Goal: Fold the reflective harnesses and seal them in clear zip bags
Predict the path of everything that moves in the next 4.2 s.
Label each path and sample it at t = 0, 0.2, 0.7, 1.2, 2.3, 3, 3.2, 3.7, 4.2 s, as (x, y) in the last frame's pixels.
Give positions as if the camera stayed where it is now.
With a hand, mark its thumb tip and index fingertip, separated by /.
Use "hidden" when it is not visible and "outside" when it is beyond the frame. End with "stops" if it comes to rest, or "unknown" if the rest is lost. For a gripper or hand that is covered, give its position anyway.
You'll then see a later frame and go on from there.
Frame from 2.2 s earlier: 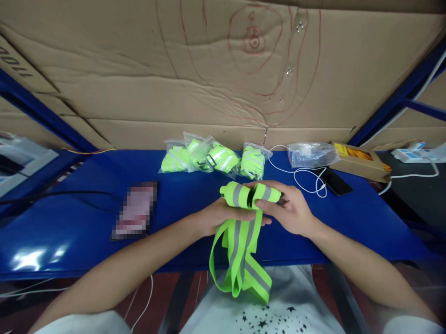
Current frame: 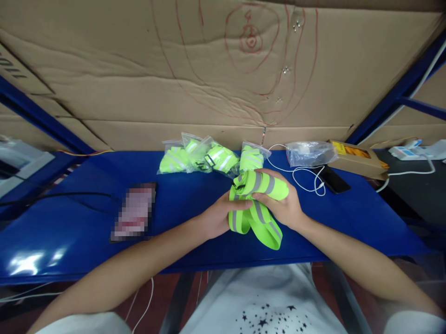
neon yellow reflective harness: (255, 200) (251, 216) (255, 206) (244, 190) (247, 194) (242, 188) (241, 187) (242, 187) (236, 181)
clear zip bag: (310, 154) (310, 154) (310, 154) (310, 154) (310, 154) (311, 154) (311, 153) (273, 152) (270, 157)
left hand: (256, 207)/(257, 195) (255, 204)/(254, 201) (239, 201)/(250, 191) (243, 189)/(244, 166) (262, 208)/(245, 178) (253, 198)/(240, 174) (252, 196)/(241, 175) (254, 202)/(242, 174) (250, 191)/(238, 172)
right hand: (253, 197)/(253, 174) (255, 217)/(242, 199) (264, 197)/(243, 193) (254, 200)/(239, 187) (256, 182)/(254, 189) (289, 161)/(293, 157) (291, 163)/(297, 158) (265, 179)/(256, 168) (259, 185)/(250, 172)

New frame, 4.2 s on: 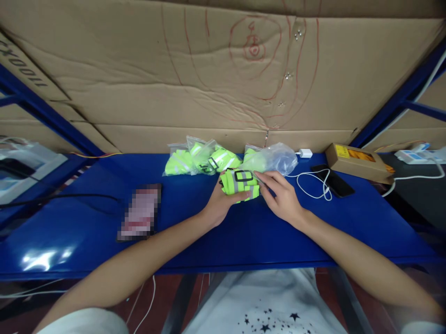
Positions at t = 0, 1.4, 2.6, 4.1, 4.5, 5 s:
neon yellow reflective harness: (239, 184) (244, 184) (255, 211) (262, 209) stops
clear zip bag: (273, 161) (279, 185) (270, 198) (264, 202) (268, 203) (264, 199)
left hand: (252, 193)/(241, 174) (247, 194)/(242, 175) (251, 222)/(265, 208) (252, 208)/(260, 209) (255, 215)/(264, 215) (253, 209)/(264, 209)
right hand: (262, 188)/(253, 174) (249, 202)/(248, 195) (266, 197)/(248, 192) (262, 192)/(262, 190) (268, 193)/(269, 199) (261, 193)/(260, 196)

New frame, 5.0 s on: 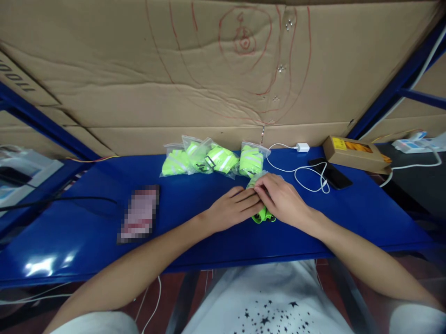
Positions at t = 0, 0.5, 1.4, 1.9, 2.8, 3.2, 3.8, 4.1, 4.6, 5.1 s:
neon yellow reflective harness: (261, 206) (262, 213) (252, 219) (241, 229) (239, 216) (240, 214) (237, 223) (238, 222) (240, 218) (240, 217)
clear zip bag: (261, 195) (254, 206) (243, 246) (239, 234) (239, 217) (241, 214) (238, 221) (239, 220) (240, 216) (240, 215)
left hand: (251, 205)/(262, 204) (256, 214)/(257, 185) (250, 198)/(258, 201) (256, 203)/(256, 202) (253, 188)/(252, 190) (251, 187)/(249, 188) (255, 199)/(251, 191) (254, 195)/(253, 185) (249, 187)/(250, 188) (248, 182)/(248, 189)
right hand: (258, 188)/(257, 192) (258, 188)/(256, 198) (267, 197)/(242, 187) (253, 223)/(249, 212) (256, 182)/(264, 195) (261, 190)/(257, 186) (259, 197)/(253, 193) (259, 196)/(262, 200) (265, 192)/(268, 195) (266, 192)/(270, 194)

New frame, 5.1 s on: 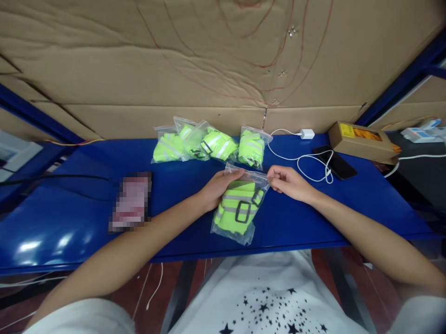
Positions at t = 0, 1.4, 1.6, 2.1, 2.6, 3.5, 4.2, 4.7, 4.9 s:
neon yellow reflective harness: (238, 207) (239, 212) (240, 214) (239, 215) (241, 219) (246, 215) stops
clear zip bag: (239, 205) (240, 209) (241, 211) (240, 212) (242, 217) (247, 214) stops
left hand: (248, 171)/(248, 178) (254, 188)/(254, 182) (255, 190)/(255, 184) (256, 189)/(256, 185) (258, 192)/(258, 190) (250, 177)/(252, 186) (251, 179)/(252, 188) stops
right hand: (267, 182)/(271, 184) (263, 187)/(271, 188) (261, 185)/(266, 189) (261, 188)/(265, 190) (258, 189)/(265, 193) (259, 187)/(262, 188) (257, 191)/(260, 195) stops

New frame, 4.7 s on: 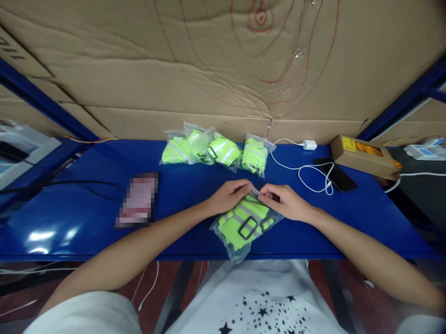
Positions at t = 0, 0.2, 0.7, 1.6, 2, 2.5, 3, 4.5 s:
neon yellow reflective harness: (245, 222) (244, 222) (244, 223) (245, 222) (245, 223) (241, 205) hidden (286, 168)
clear zip bag: (245, 221) (246, 221) (246, 221) (245, 221) (245, 223) (242, 203) hidden (285, 168)
left hand: (254, 186)/(251, 196) (255, 186)/(250, 196) (255, 184)/(254, 191) (254, 187)/(250, 190) (256, 190)/(252, 190) (238, 168)/(236, 176) unknown
right hand: (259, 198)/(261, 201) (258, 198)/(261, 202) (259, 196)/(261, 200) (259, 196)/(259, 198) (259, 196)/(259, 195) (265, 179)/(264, 184) (279, 167)/(276, 172) (259, 205)/(250, 198)

